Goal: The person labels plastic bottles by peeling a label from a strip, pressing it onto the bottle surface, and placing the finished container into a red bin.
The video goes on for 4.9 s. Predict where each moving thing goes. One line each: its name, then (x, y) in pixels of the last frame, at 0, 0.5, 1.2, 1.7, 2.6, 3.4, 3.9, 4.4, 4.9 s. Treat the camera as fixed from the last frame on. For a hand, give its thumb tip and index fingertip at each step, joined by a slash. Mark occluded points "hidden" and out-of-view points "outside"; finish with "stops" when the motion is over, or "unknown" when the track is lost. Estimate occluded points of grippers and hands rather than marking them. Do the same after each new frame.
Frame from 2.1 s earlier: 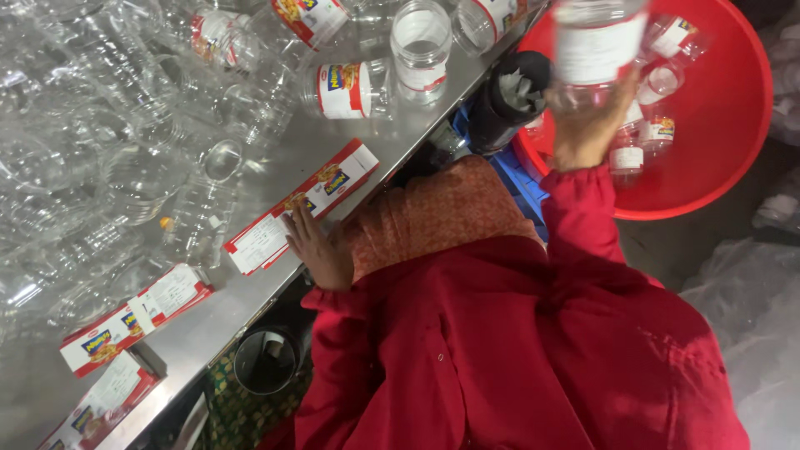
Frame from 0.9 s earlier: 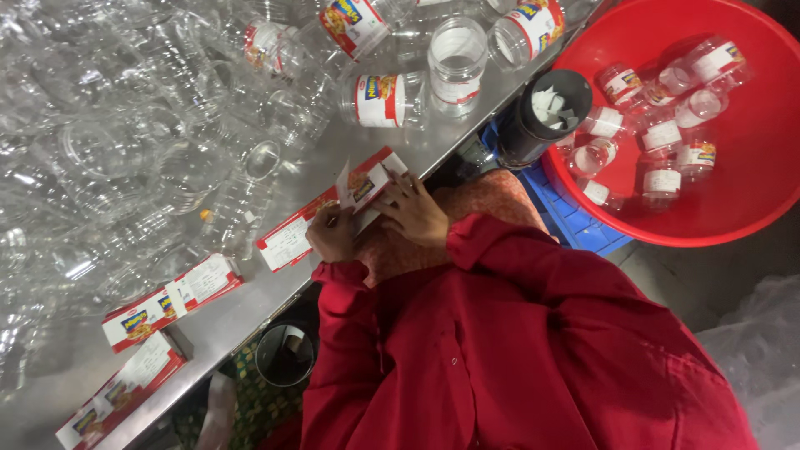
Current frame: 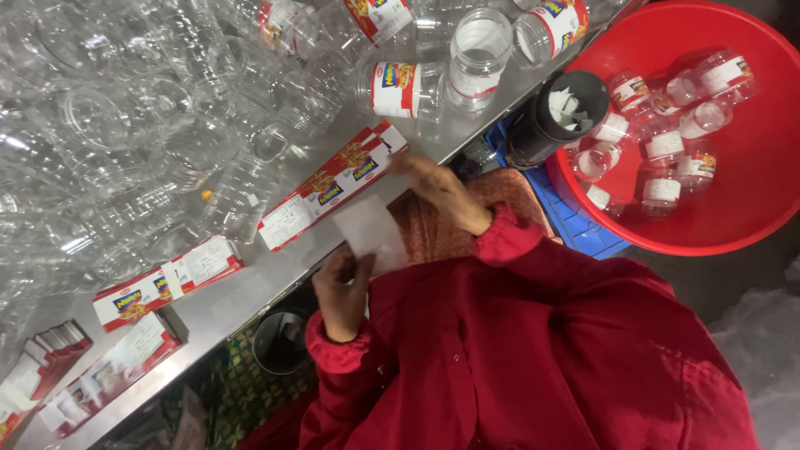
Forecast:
red and white printed label: (371, 233) (413, 246) (416, 257) (392, 237) (386, 225) (389, 223) (389, 224) (452, 271) (476, 245)
small white backing paper strip: hidden hidden hidden hidden (411, 232) (444, 193) hidden hidden hidden
left hand: (367, 259)/(359, 261) (404, 263)/(398, 259) (408, 255)/(407, 249) (379, 251)/(370, 247) (402, 255)/(372, 218) (404, 253)/(375, 219) (379, 252)/(365, 215) (419, 292)/(438, 267) (302, 199)/(255, 163)
right hand: (409, 186)/(395, 162) (406, 223)/(394, 208) (408, 249)/(400, 243) (445, 199)/(420, 189) (408, 254)/(404, 240) (462, 176)/(458, 188) (578, 95)/(577, 80) (467, 235)/(448, 235) (465, 214)/(468, 216)

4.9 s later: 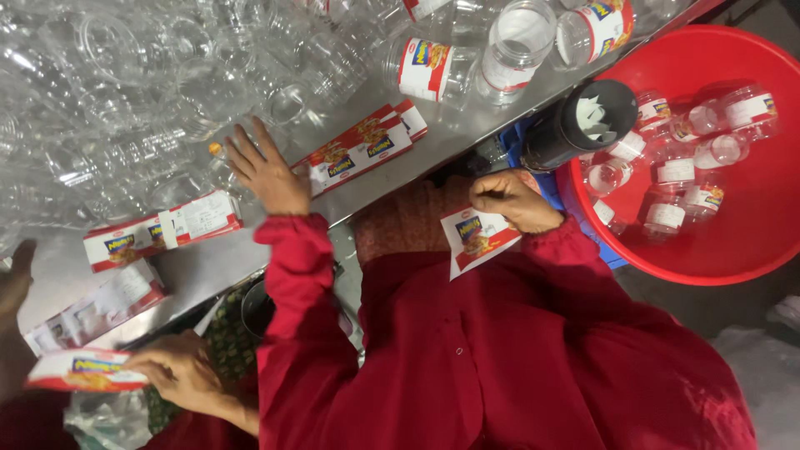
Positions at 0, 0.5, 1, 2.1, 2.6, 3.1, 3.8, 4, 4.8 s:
clear plastic jar: (250, 156) (264, 157) (264, 150) (415, 255) (421, 257) (425, 256) (394, 194) (396, 201) (386, 214)
red and white printed label: (479, 238) (479, 215) (484, 197) (433, 260) (432, 258) (428, 253) (405, 229) (400, 237) (387, 217)
left hand: (306, 168)/(263, 123) (276, 181)/(263, 137) (298, 176)/(244, 152) (411, 263)/(394, 217) (415, 260)/(399, 217) (410, 256)/(401, 217) (348, 221)/(358, 219) (354, 227)/(361, 225) (365, 248)/(368, 251)
right hand: (471, 206)/(474, 208) (482, 186)/(484, 191) (495, 171)/(495, 178) (442, 235)/(441, 232) (438, 234)/(443, 228) (439, 232)/(444, 218) (430, 237)/(433, 233) (436, 267)/(427, 237) (418, 233)/(415, 219)

